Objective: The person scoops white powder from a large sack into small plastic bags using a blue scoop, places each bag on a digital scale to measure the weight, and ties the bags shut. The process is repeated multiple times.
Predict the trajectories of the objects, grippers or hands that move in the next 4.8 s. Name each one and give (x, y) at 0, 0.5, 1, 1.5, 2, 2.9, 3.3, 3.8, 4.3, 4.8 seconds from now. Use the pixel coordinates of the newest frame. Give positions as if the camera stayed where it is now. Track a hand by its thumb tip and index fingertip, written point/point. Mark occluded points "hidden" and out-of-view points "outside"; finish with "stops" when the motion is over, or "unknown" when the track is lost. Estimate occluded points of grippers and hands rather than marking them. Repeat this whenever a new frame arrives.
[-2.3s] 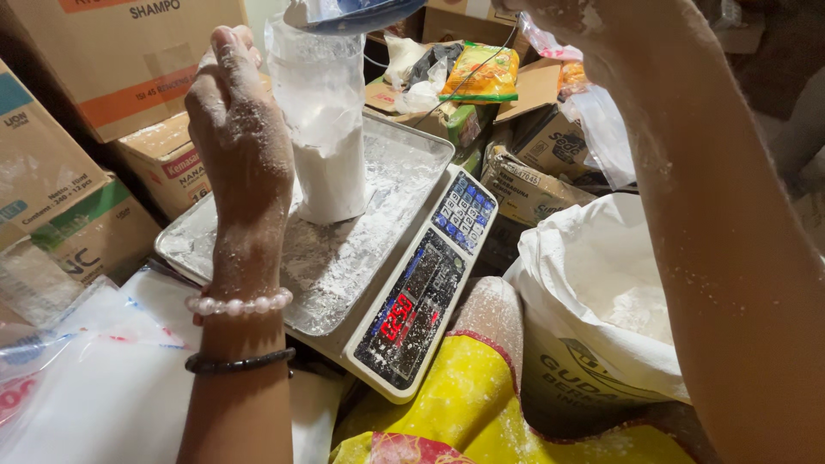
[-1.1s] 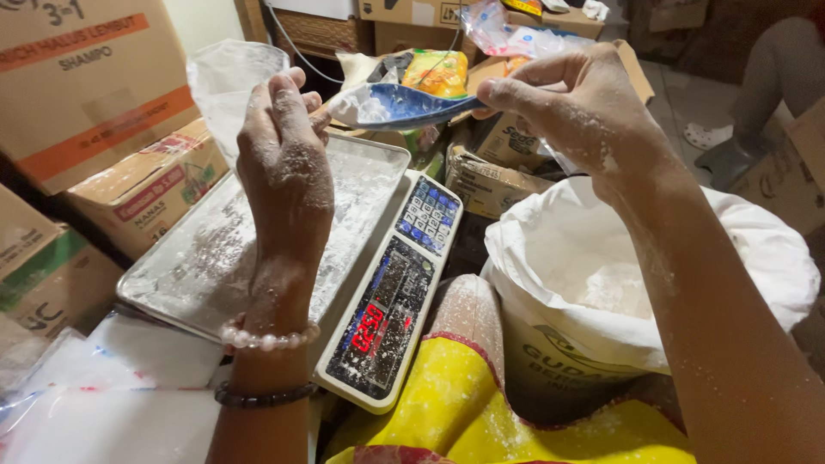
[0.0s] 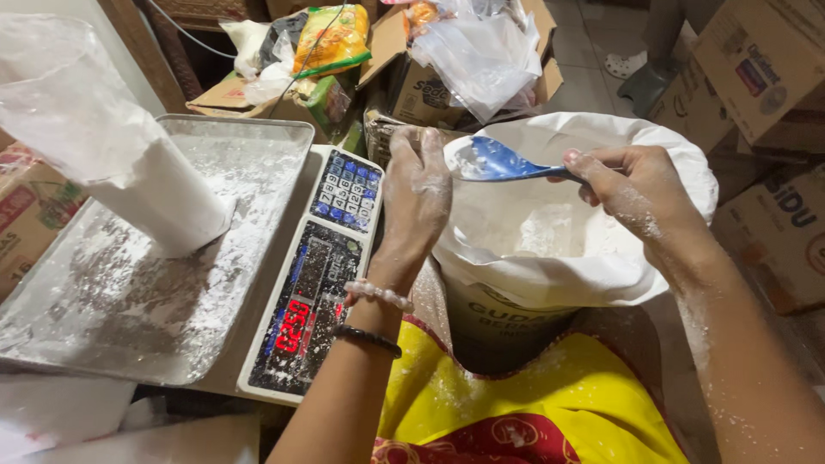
blue plastic scoop: (505, 162) (520, 221) (466, 233) stops
clear plastic bag of white powder: (113, 148) (113, 148) (113, 148) (113, 148) (113, 148) (92, 175) (99, 183) (131, 191) (132, 198) (99, 189)
left hand: (428, 130)/(424, 136) (459, 169)/(453, 172) (414, 170)/(422, 182) (257, 180)/(265, 168) outside outside outside outside (54, 175)/(45, 163) outside
right hand: (568, 160)/(558, 178) (546, 181)/(563, 179) (500, 162)/(515, 174) (320, 165)/(329, 164) (38, 75)/(101, 72) (47, 60)/(31, 52) (0, 0)/outside outside/(47, 149) outside/(15, 101) (44, 123)/(50, 123)

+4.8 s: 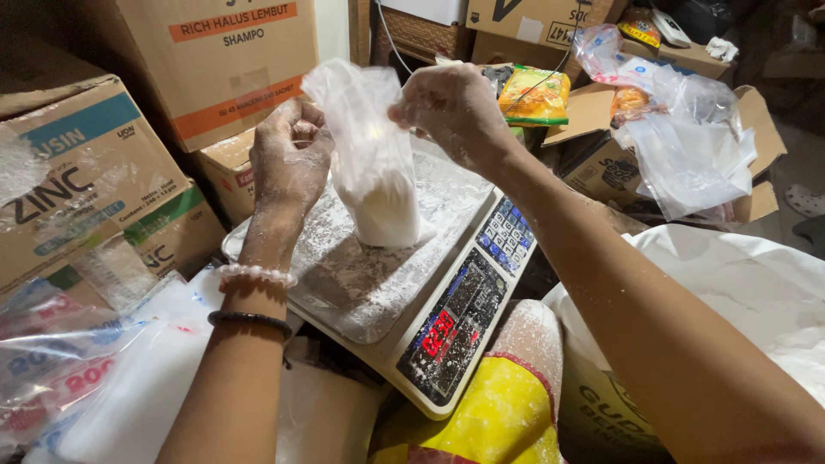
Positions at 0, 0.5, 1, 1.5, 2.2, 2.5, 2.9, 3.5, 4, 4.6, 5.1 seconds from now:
clear plastic bag of white powder: (373, 161) (371, 167) (382, 188) (388, 210) (398, 222) (395, 226) (392, 230) (388, 235) (380, 213) (381, 211) (401, 219)
left hand: (329, 129)/(324, 124) (366, 125)/(327, 89) (378, 117)/(374, 105) (396, 152)/(380, 155) (393, 138)/(366, 133) (381, 120)/(373, 139) (380, 114)/(382, 150) (396, 162)/(380, 144) (396, 177)/(390, 184) (389, 156)/(382, 124) (384, 168)/(383, 167)
right hand: (399, 110)/(402, 111) (401, 111)/(403, 110) (356, 158)/(354, 170) (357, 162)/(361, 155) (370, 112)/(356, 140) (363, 125)/(346, 152) (359, 150)/(340, 171) (364, 169)/(321, 133) (400, 175)/(408, 162) (395, 147)/(406, 154) (404, 144)/(403, 149)

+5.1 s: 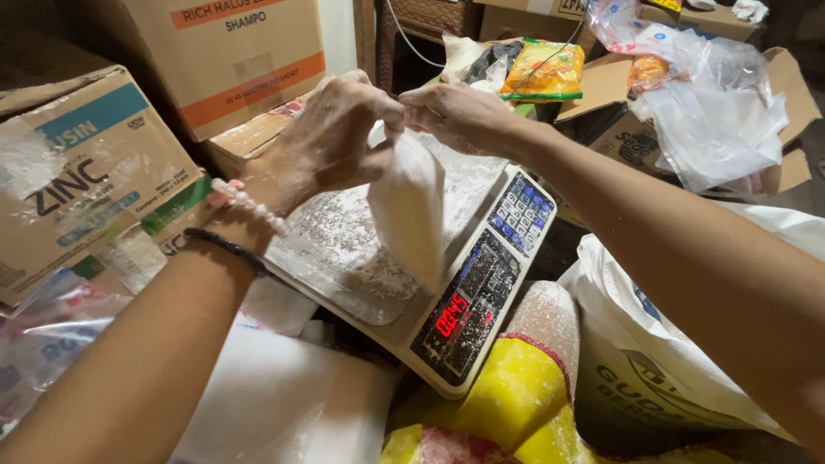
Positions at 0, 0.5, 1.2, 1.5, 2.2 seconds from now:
clear plastic bag of white powder: (409, 200) (390, 175) (418, 152) (371, 196) (379, 207)
left hand: (388, 145)/(387, 144) (393, 117)/(385, 127) (378, 142)/(376, 153) (357, 160)/(351, 158) (367, 158)/(363, 149)
right hand: (408, 121)/(408, 127) (398, 105)/(385, 123) (377, 158)/(360, 169) (371, 147)/(379, 91) (379, 156)/(390, 111)

